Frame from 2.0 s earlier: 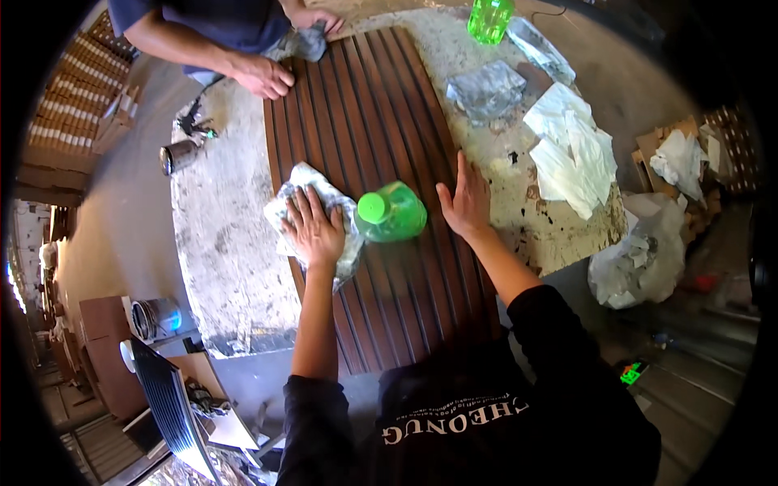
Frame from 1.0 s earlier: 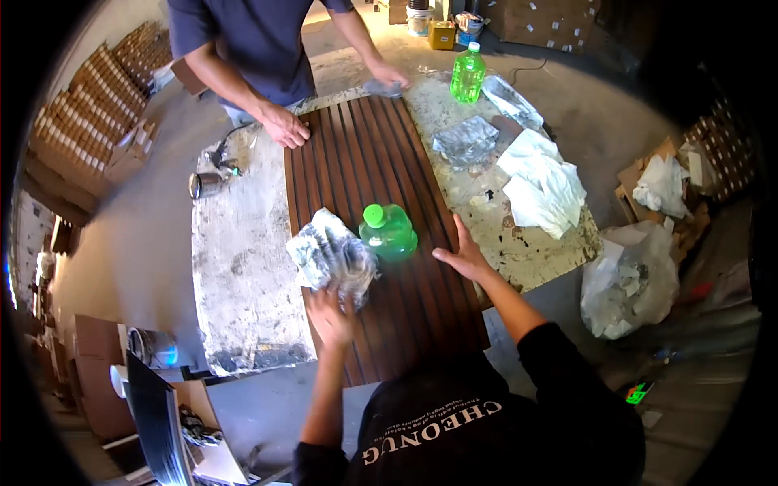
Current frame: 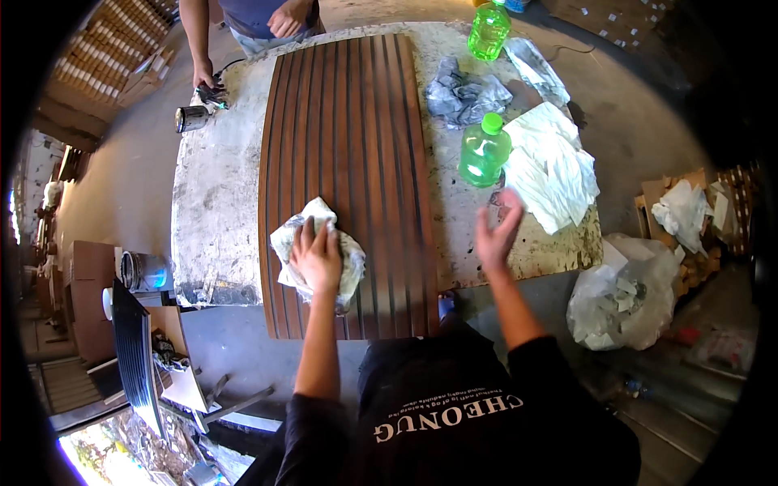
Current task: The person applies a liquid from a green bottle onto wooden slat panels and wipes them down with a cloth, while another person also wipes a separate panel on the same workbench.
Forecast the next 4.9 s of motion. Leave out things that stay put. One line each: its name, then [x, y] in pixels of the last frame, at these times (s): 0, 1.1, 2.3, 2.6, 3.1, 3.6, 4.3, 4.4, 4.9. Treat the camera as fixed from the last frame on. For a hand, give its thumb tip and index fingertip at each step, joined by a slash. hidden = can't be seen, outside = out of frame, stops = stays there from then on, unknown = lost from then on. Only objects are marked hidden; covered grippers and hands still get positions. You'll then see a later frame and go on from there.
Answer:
white wiping cloth: [319, 255] [392, 284] [388, 211] [398, 271] [405, 260] [395, 271] [393, 261] [395, 225] [366, 263]
left hand: [333, 234]/[321, 222] [412, 272]/[410, 265] [405, 193]/[401, 186] [415, 261]/[412, 257] [427, 243]/[420, 241] [415, 255]/[409, 251] [407, 250]/[404, 246] [413, 206]/[409, 205] [381, 242]/[374, 238]
right hand: [479, 207]/[506, 191] [425, 202]/[430, 174] [428, 200]/[433, 171] [431, 195]/[434, 171] [434, 193]/[437, 169] [422, 196]/[426, 173] [422, 200]/[425, 176] [428, 199]/[431, 174] [430, 190]/[433, 166]

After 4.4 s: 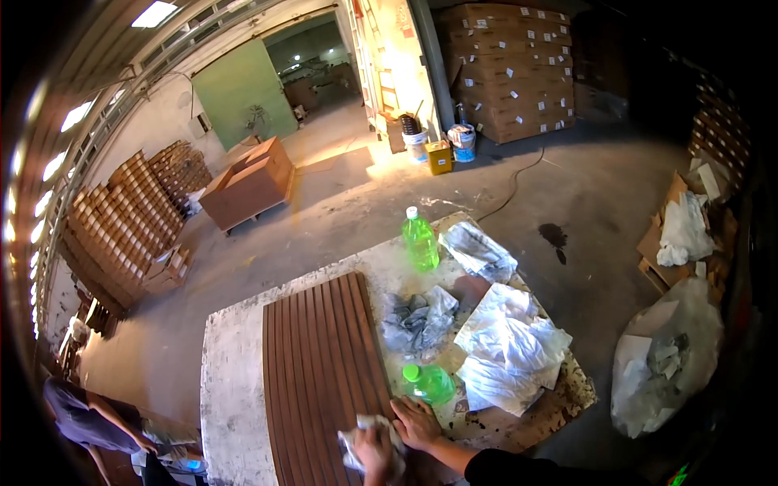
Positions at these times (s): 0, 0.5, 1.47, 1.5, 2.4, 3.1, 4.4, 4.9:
white wiping cloth: [372, 447] [357, 477] outside outside outside hidden [378, 449] [360, 441]
left hand: [384, 429]/[380, 430] [365, 461]/[359, 458] outside outside outside outside [385, 434]/[384, 434] [364, 414]/[361, 415]

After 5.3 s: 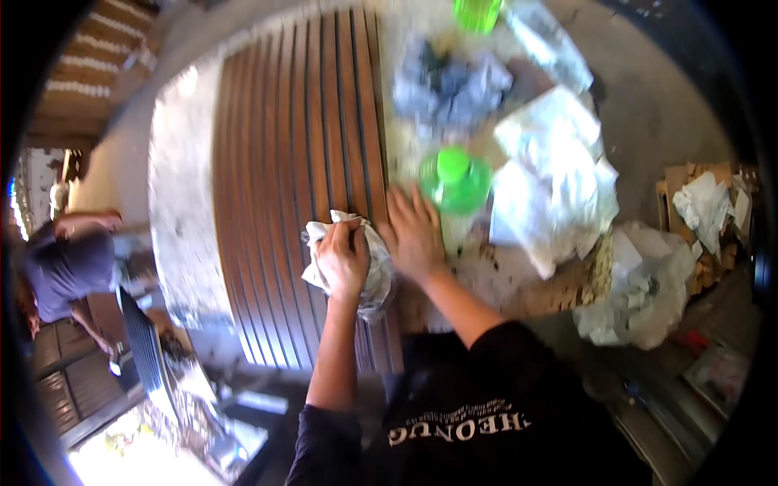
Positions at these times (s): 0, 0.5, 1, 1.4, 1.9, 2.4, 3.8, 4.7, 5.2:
white wiping cloth: [348, 262] [332, 302] [328, 348] [328, 346] [321, 353] [329, 332] [347, 314] [348, 253] [345, 241]
green bottle with green cap: [456, 181] [456, 181] [456, 181] [441, 175] [438, 189] [438, 215] [429, 169] [414, 139] [415, 130]
left hand: [358, 228]/[357, 228] [334, 306]/[323, 299] [320, 325]/[315, 325] [324, 328]/[308, 323] [325, 338]/[318, 334] [340, 318]/[334, 314] [367, 312]/[366, 308] [367, 237]/[367, 237] [363, 243]/[367, 231]
right hand: [384, 225]/[394, 193] [367, 220]/[377, 187] [446, 229]/[497, 175] [430, 208]/[480, 144] [437, 208]/[446, 144] [458, 222]/[412, 199] [432, 175]/[395, 168] [424, 140]/[387, 136] [431, 131]/[384, 124]

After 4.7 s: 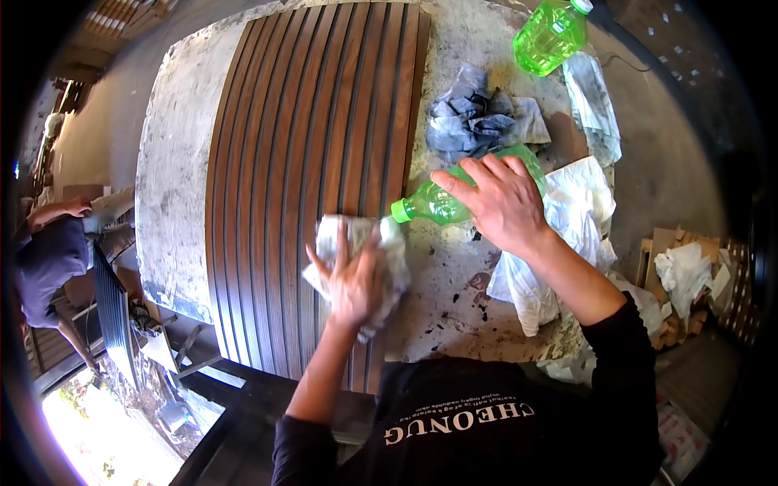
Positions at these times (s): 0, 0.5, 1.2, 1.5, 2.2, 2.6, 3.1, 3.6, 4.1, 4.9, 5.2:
white wiping cloth: [357, 270] [356, 255] [342, 380] [342, 375] [349, 237] [360, 210] [358, 182] [369, 77] [375, 79] [373, 47] [389, 53]
green bottle with green cap: [468, 190] [471, 180] [450, 273] [440, 295] [474, 157] [475, 122] [495, 88] [485, 53] [477, 46] [466, 20] [483, 31]
left hand: [381, 259]/[380, 258] [374, 263]/[380, 249] [360, 381]/[357, 378] [360, 383]/[362, 381] [367, 232]/[370, 225] [378, 211]/[384, 205] [372, 177]/[384, 172] [380, 71]/[387, 58] [392, 79]/[401, 67] [393, 42]/[397, 25] [408, 50]/[420, 33]
right hand: [475, 190]/[439, 173] [483, 181]/[441, 159] [458, 272]/[417, 271] [450, 290]/[412, 288] [484, 170]/[449, 137] [477, 121]/[449, 103] [503, 89]/[479, 66] [494, 53]/[472, 29] [483, 58]/[483, 26] [474, 12]/[473, 18] [490, 37]/[497, 20]

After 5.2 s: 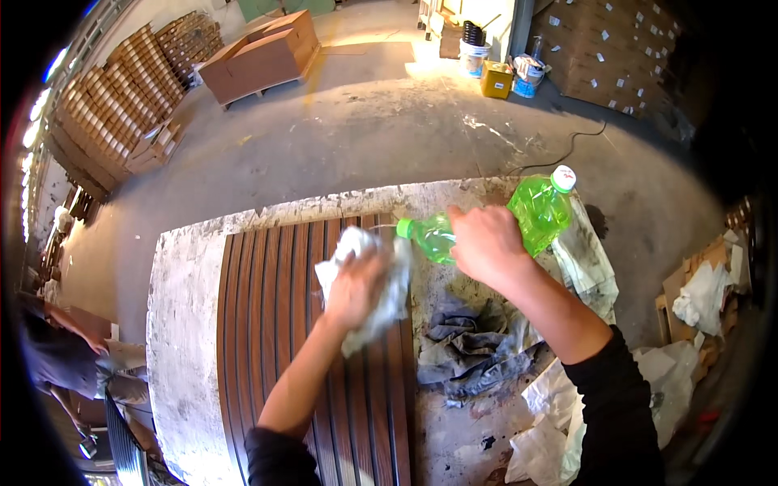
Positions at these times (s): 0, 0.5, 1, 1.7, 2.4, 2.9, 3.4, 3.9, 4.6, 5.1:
white wiping cloth: [363, 284] [336, 254] [332, 288] [344, 378] [343, 435] outside outside outside [367, 473] outside
green bottle with green cap: [452, 239] [454, 271] [421, 230] [442, 283] [460, 428] [454, 485] [463, 480] [489, 466] [482, 439] [439, 478]
left hand: [381, 275]/[389, 252] [342, 240]/[344, 216] [347, 280]/[349, 270] [363, 385]/[368, 370] [363, 438]/[362, 427] outside outside outside outside outside
right hand: [460, 246]/[464, 219] [459, 279]/[459, 242] [433, 222]/[415, 198] [448, 293]/[436, 256] [469, 438]/[444, 407] outside/[438, 472] [473, 485]/[453, 467] [500, 469]/[483, 448] [493, 447]/[480, 418] [452, 483]/[427, 462]

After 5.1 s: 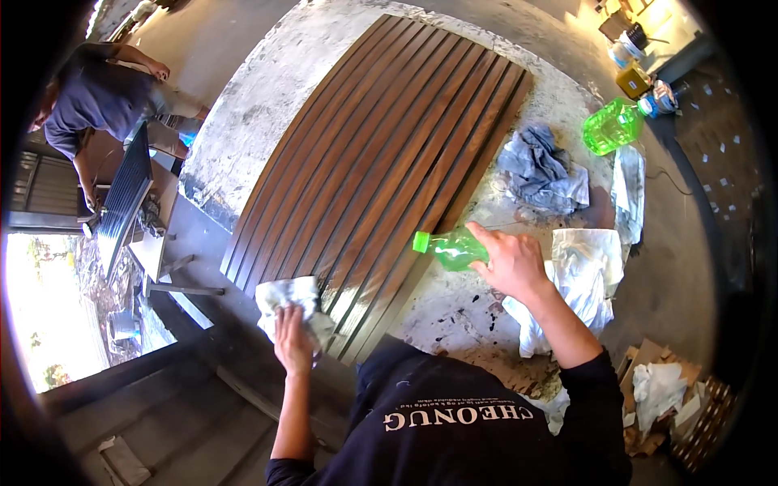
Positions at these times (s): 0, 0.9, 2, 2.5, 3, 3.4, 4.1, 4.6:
white wiping cloth: [294, 312] [349, 219] [416, 90] [430, 86] [372, 177] [352, 248] [315, 261] [296, 222]
green bottle with green cap: [469, 250] [485, 161] [516, 89] [536, 89] [523, 142] [500, 182] [425, 223] [405, 214]
brown wooden slat panel: [367, 188] [388, 181] [376, 175] [374, 174] [379, 182] [381, 186] stops
left hand: [301, 324]/[300, 307] [368, 235]/[367, 228] [433, 103]/[434, 95] [441, 100]/[451, 81] [384, 199]/[392, 186] [371, 261]/[375, 254] [334, 270]/[331, 260] [310, 231]/[310, 222]
right hand: [475, 265]/[472, 225] [491, 172]/[490, 141] [526, 98]/[527, 83] [538, 95]/[546, 80] [530, 155]/[530, 123] [520, 181]/[510, 158] [438, 234]/[425, 195] [419, 222]/[403, 187]

